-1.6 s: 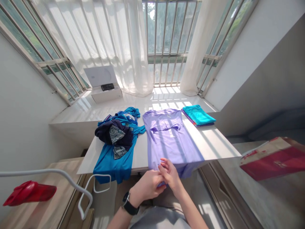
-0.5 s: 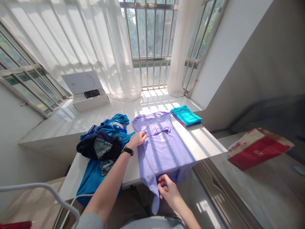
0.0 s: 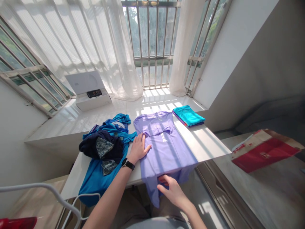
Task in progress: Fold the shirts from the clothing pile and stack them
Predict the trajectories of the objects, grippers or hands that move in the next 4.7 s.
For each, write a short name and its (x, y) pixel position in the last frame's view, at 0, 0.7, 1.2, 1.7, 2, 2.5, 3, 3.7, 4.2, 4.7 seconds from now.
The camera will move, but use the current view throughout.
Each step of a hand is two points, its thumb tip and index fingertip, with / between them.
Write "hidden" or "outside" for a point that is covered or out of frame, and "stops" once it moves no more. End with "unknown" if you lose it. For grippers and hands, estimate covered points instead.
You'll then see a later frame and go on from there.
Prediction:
left hand: (149, 145)/(146, 136) (148, 137)/(145, 129) (152, 140)/(147, 133) (149, 136)/(146, 128) (145, 173)/(146, 160) (153, 190)/(150, 183) (147, 188)/(148, 194) (157, 193)/(154, 183) (157, 189)/(154, 183) (188, 190)/(183, 180)
right hand: (159, 186)/(159, 182) (167, 177)/(164, 178) (170, 146)/(172, 137) (174, 140)/(173, 133) (180, 151)/(178, 144) (151, 145)/(151, 148) (158, 147)/(157, 148) (195, 168)/(198, 166) unknown

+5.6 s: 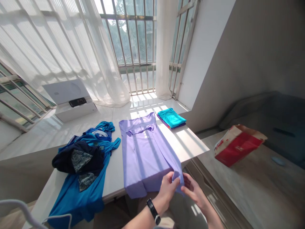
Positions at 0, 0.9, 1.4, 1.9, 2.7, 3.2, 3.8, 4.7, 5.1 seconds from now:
lavender printed T-shirt: (147, 155) (147, 152) (149, 154) (147, 154) (151, 169) (152, 180) (146, 150) stops
left hand: (184, 177)/(183, 179) (181, 192)/(180, 195) (127, 202)/(126, 197) (136, 193)/(134, 191) (133, 224)/(139, 216) outside/(118, 215) (124, 159)/(122, 154) (126, 152)/(124, 152) (129, 143)/(130, 144)
right hand: (182, 185)/(180, 174) (173, 173)/(176, 168) (175, 170)/(175, 170) (172, 173)/(174, 169) (183, 195)/(183, 198) unknown

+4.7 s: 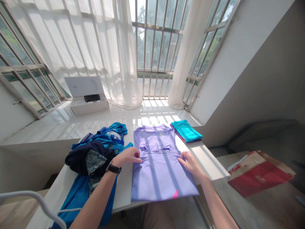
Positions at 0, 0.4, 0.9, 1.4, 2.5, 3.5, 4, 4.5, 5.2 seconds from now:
left hand: (140, 161)/(138, 160) (143, 151)/(143, 152) (147, 158)/(146, 157) (148, 167)/(151, 155) (141, 149)/(142, 151) (136, 158)/(142, 159) (138, 157)/(138, 159) (141, 153)/(139, 154) (138, 159)/(137, 156)

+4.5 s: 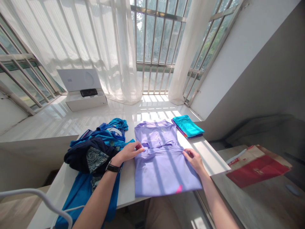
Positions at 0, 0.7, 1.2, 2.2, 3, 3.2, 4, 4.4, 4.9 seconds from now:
left hand: (144, 149)/(141, 150) (140, 156)/(139, 152) (143, 155)/(141, 156) (143, 161)/(146, 152) (141, 143)/(140, 150) (143, 148)/(142, 150) (137, 150)/(141, 150) (135, 151)/(139, 152) (133, 145)/(138, 145)
right hand: (183, 152)/(184, 153) (183, 152)/(184, 153) (183, 152)/(184, 152) (183, 150)/(184, 150) (140, 152)/(144, 150) (142, 149)/(144, 148) (146, 143)/(145, 144) stops

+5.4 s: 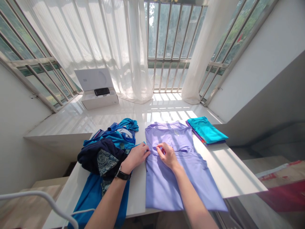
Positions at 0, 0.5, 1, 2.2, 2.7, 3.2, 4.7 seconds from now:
lavender printed T-shirt: (176, 163) (172, 165) (175, 166) (171, 167) stops
left hand: (150, 151)/(149, 152) (150, 152)/(151, 152) (152, 157)/(151, 156) (147, 155)/(147, 155) (147, 154)/(148, 155) (153, 151)/(156, 145) (154, 152)/(155, 153)
right hand: (157, 148)/(157, 149) (184, 150)/(182, 148) (203, 160)/(205, 163) (201, 168)/(200, 168) (200, 164)/(200, 165) (194, 158)/(193, 155) (189, 155)/(187, 155)

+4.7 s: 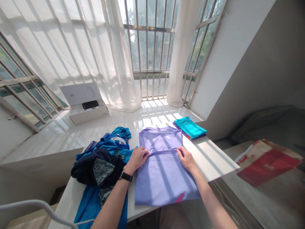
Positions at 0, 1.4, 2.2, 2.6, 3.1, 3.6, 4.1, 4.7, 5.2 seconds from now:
lavender printed T-shirt: (164, 165) (165, 164) (174, 176) (172, 162) (169, 159) (167, 161) (163, 150) (160, 148) (158, 153)
left hand: (148, 154)/(149, 155) (155, 196)/(156, 177) (149, 208)/(151, 204) (146, 147)/(147, 146) (157, 161)/(158, 153) (174, 198)/(171, 179) (166, 177)/(166, 163) (147, 151)/(148, 152) (150, 154)/(148, 158)
right hand: (178, 150)/(177, 152) (191, 202)/(194, 183) (227, 201)/(220, 196) (194, 142)/(192, 140) (176, 172)/(177, 165) (172, 151)/(168, 148) (172, 165)/(170, 156) (173, 163)/(171, 158) (174, 165)/(172, 161)

